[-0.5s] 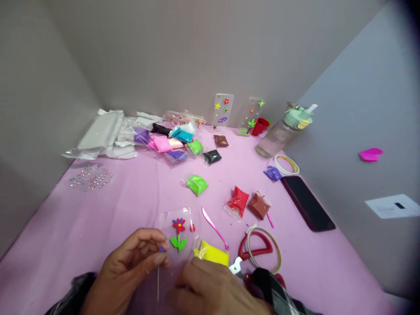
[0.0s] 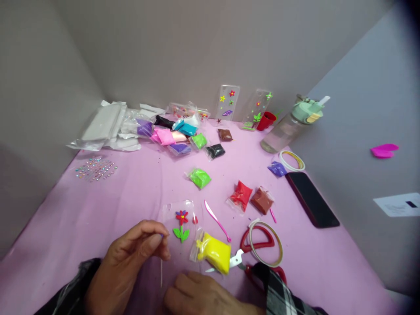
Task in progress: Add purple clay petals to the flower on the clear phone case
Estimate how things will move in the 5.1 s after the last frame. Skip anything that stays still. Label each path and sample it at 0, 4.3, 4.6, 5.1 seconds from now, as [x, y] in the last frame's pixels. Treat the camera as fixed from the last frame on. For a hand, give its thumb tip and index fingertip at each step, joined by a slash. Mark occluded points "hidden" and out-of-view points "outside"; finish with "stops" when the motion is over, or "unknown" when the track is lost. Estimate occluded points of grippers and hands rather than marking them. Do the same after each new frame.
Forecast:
small purple clay petal: hidden hidden [162, 238] [155, 249]
left hand: [163, 232]/[164, 237] [156, 233]/[152, 256] [165, 236]/[160, 234] [154, 231]/[152, 265]

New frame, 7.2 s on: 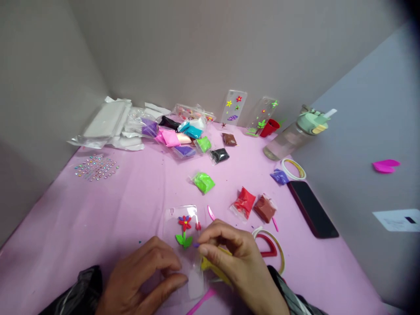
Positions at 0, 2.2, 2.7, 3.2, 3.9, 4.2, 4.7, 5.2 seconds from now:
small purple clay petal: [196, 246] [190, 222] stops
yellow clay packet: [215, 267] [215, 267] [215, 267] [214, 257] [212, 275] [209, 275] [207, 279] [206, 278]
right hand: [195, 247]/[195, 248] [193, 225]/[190, 226] [195, 224]/[190, 228] [207, 259]/[208, 234] [221, 290]/[205, 267] [221, 289]/[202, 270] [215, 290]/[198, 271] [212, 292]/[198, 273]

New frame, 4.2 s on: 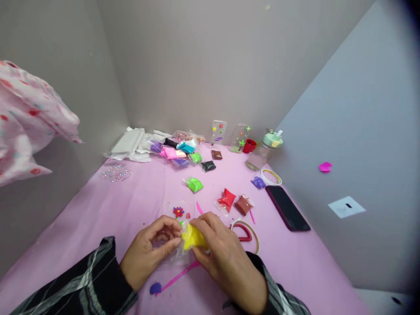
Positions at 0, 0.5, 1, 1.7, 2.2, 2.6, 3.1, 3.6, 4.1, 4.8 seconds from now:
yellow clay packet: [192, 236] [190, 236] [190, 237] [206, 227] [202, 230] [204, 233] [207, 234] [198, 220] stops
tiny yellow clay ball: hidden hidden hidden [165, 219] hidden hidden hidden [179, 201] [181, 203] [182, 206]
left hand: [180, 236]/[180, 233] [175, 233]/[180, 235] [175, 233]/[179, 238] [167, 211]/[166, 224] [174, 221]/[166, 229] [170, 210]/[167, 224] [183, 198]/[175, 203] [179, 201]/[180, 195] [180, 207]/[186, 197] [179, 207]/[186, 199]
right hand: [200, 245]/[187, 228] [195, 243]/[184, 226] [193, 244]/[184, 227] [211, 235]/[204, 224] [199, 233]/[195, 223] [196, 231]/[192, 225] [196, 227]/[191, 227] [193, 228]/[189, 233] [195, 225]/[188, 232] [195, 225]/[189, 234]

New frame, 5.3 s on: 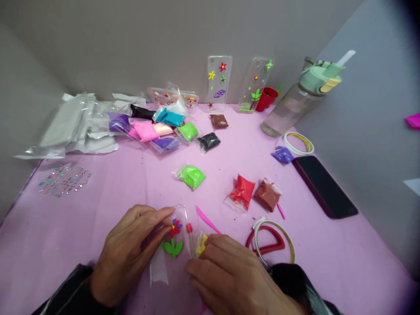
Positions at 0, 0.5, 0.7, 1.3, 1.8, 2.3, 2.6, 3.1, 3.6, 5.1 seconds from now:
left hand: [169, 227]/[175, 211] [167, 229]/[177, 214] [163, 230]/[175, 215] [162, 232]/[177, 220] [161, 233]/[178, 221] [161, 235]/[180, 222] [157, 231]/[172, 217] [154, 232]/[175, 216] [160, 235]/[180, 222] unknown
right hand: [197, 268]/[194, 285] [197, 270]/[194, 286] [199, 267]/[192, 282] [200, 267]/[192, 281] [199, 267]/[192, 280] [200, 268]/[190, 280] [202, 266]/[189, 277] [201, 268]/[189, 277] [200, 267]/[192, 280] [204, 274]/[191, 275]

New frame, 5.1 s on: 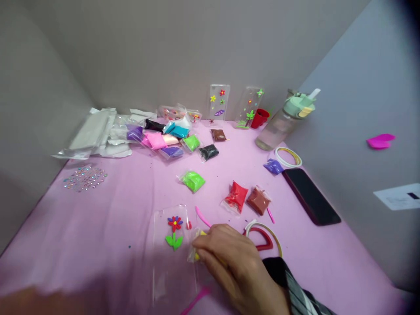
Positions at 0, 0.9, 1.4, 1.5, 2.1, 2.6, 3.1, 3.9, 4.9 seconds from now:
purple clay lump: hidden outside outside outside [185, 311] [175, 306] [174, 313] outside outside
right hand: [201, 251]/[191, 253] [193, 257]/[197, 270] outside outside [193, 294]/[195, 266] [178, 306]/[180, 268] [179, 309]/[183, 280] outside outside

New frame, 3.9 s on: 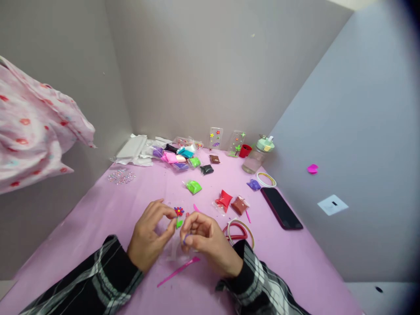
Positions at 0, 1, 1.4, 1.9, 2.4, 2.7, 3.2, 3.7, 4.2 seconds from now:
purple clay lump: [186, 238] [171, 273] [180, 240] [195, 215] [194, 217] [191, 219] [194, 216] [191, 216] [189, 222]
small pinch of purple clay: hidden hidden hidden hidden [175, 212] [174, 212] [171, 206] [174, 209] [184, 222]
left hand: [175, 218]/[175, 221] [168, 201]/[170, 199] [167, 199]/[161, 216] [173, 208]/[170, 209] [176, 211]/[175, 206] [177, 213]/[174, 209] [171, 204]/[173, 205] [174, 210]/[173, 211] [183, 223]/[186, 220]
right hand: [183, 242]/[185, 233] [156, 285]/[158, 294] [179, 235]/[177, 241] [194, 217]/[192, 212] [196, 212]/[191, 216] [191, 219]/[189, 216] [194, 215]/[192, 214] [193, 217]/[191, 214] [187, 226]/[188, 220]

